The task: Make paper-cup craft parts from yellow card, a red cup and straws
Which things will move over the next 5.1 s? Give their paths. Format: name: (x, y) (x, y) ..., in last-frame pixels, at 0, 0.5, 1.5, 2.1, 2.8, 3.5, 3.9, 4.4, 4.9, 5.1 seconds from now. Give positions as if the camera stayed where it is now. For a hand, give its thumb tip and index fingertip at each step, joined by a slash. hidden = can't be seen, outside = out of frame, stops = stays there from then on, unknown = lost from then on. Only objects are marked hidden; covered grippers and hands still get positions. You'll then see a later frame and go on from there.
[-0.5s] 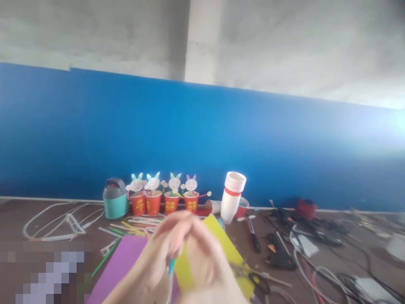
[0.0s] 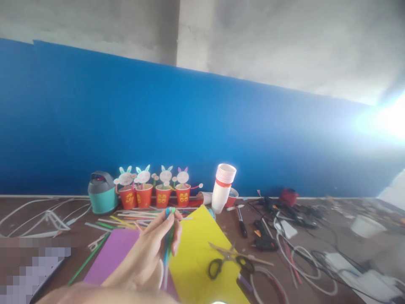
bundle of blue, green and white straws: (168, 241) (162, 240) (168, 239) (176, 238) (157, 226) (165, 227) (164, 229) (166, 229) (148, 212) (149, 213)
left hand: (177, 214)/(180, 219) (179, 216)/(172, 236) (187, 224)/(181, 246) (189, 228)/(190, 238) (169, 209)/(170, 210) (177, 214)/(180, 220) (176, 214)/(182, 220) (180, 214)/(183, 221) (158, 200)/(160, 202) (159, 201)/(162, 204)

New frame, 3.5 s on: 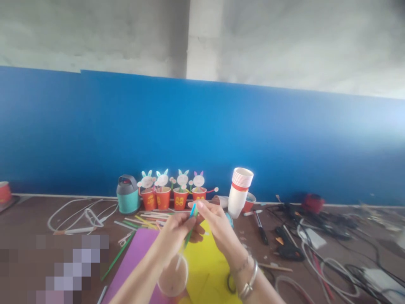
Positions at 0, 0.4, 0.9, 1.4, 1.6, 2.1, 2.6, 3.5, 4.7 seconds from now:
bundle of blue, green and white straws: (190, 226) (190, 228) (192, 228) (174, 212) (174, 213) (171, 209) (183, 223) (187, 226) (184, 221)
roll of clear tape: hidden hidden hidden hidden hidden (191, 217) (201, 230) (205, 218) (199, 217)
left hand: (202, 215)/(202, 222) (200, 215)/(205, 221) (204, 215)/(206, 222) (183, 201)/(183, 204) (183, 203)/(184, 205) (181, 200)/(183, 201) (188, 212)/(192, 221) (192, 216)/(196, 227) (190, 212)/(193, 221)
right hand: (196, 202)/(189, 211) (195, 203)/(189, 209) (196, 204)/(189, 207) (180, 236)/(180, 244) (179, 241)/(179, 245) (189, 213)/(186, 221) (198, 223)/(190, 225) (210, 210)/(202, 206) (206, 215)/(206, 215)

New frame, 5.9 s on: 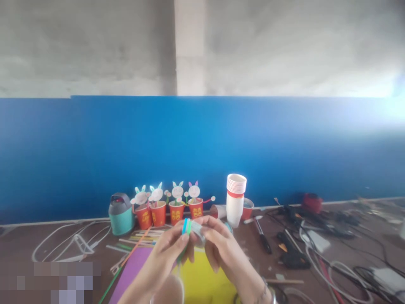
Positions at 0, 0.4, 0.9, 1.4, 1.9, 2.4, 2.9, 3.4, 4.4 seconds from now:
left hand: (191, 233)/(199, 237) (187, 228)/(195, 235) (185, 225)/(190, 229) (182, 228)/(188, 219) (182, 228)/(189, 231) (185, 232)/(191, 236) (185, 229)/(192, 234) (184, 225)/(188, 229) (183, 225)/(188, 233)
right hand: (201, 225)/(195, 226) (199, 224)/(192, 222) (197, 225)/(192, 221) (199, 230)/(188, 217) (202, 225)/(201, 226) (204, 230)/(202, 232) (201, 230)/(201, 241) (198, 229)/(191, 234) (200, 233)/(196, 235)

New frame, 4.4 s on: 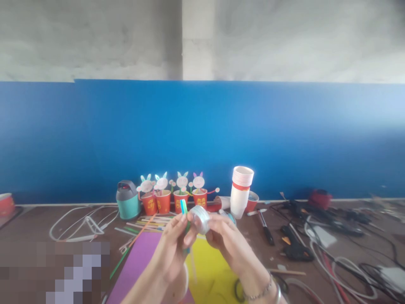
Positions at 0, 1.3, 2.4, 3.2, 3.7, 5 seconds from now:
roll of clear tape: (199, 220) (201, 222) (202, 221) (200, 222) (199, 224) (193, 214)
left hand: (189, 215)/(193, 222) (188, 219)/(194, 228) (189, 220)/(197, 229) (188, 224)/(194, 229) (186, 224)/(192, 229) (180, 211)/(182, 209)
right hand: (205, 223)/(202, 225) (208, 222)/(205, 230) (204, 226)/(209, 240) (209, 228)/(203, 239) (209, 228)/(203, 238) (210, 224)/(205, 223)

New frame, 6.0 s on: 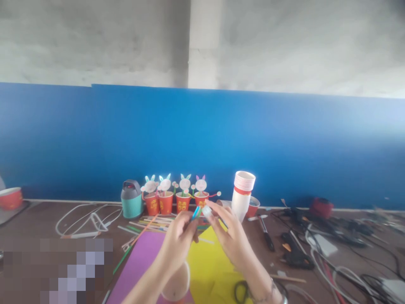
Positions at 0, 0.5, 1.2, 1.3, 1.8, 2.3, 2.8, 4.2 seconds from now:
bundle of blue, green and white straws: (193, 221) (197, 228) (200, 230) (200, 231) (201, 229) (202, 234) (205, 239) (201, 247)
roll of clear tape: (208, 214) (209, 219) (212, 220) (212, 220) (213, 221) (214, 224) (218, 232) (219, 270)
left hand: (201, 217)/(201, 226) (208, 224)/(206, 236) (211, 226)/(210, 231) (211, 227)/(210, 232) (212, 228)/(212, 233) (213, 234)/(213, 242) (214, 241)/(215, 247) (204, 261)/(210, 261)
right hand: (210, 216)/(205, 203) (211, 220)/(200, 210) (213, 221)/(207, 207) (213, 222)/(207, 209) (214, 224)/(208, 210) (214, 228)/(207, 220) (216, 234)/(211, 237) (212, 237)/(226, 251)

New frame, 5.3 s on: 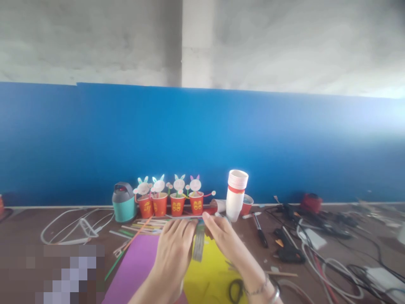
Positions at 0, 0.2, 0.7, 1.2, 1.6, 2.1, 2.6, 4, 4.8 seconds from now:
bundle of blue, green and white straws: (198, 224) (194, 219) (189, 219) (188, 221) (187, 223) (189, 221) (189, 221) (191, 223) (190, 240)
roll of clear tape: (198, 247) (196, 234) (197, 229) (200, 225) (203, 226) (203, 227) (207, 227) stops
left hand: (189, 231)/(198, 226) (184, 230)/(193, 219) (184, 223)/(190, 227) (191, 222)/(197, 220) (192, 225)/(196, 228) (192, 222)/(196, 226) (191, 218)/(192, 233) (198, 220)/(196, 227) (200, 222)/(198, 231)
right hand: (203, 213)/(210, 235) (201, 217)/(210, 237) (195, 228)/(199, 237) (196, 227)/(198, 233) (196, 226)/(202, 236) (195, 226)/(205, 234) (198, 222)/(211, 236) (202, 222)/(196, 216) (201, 223)/(197, 216)

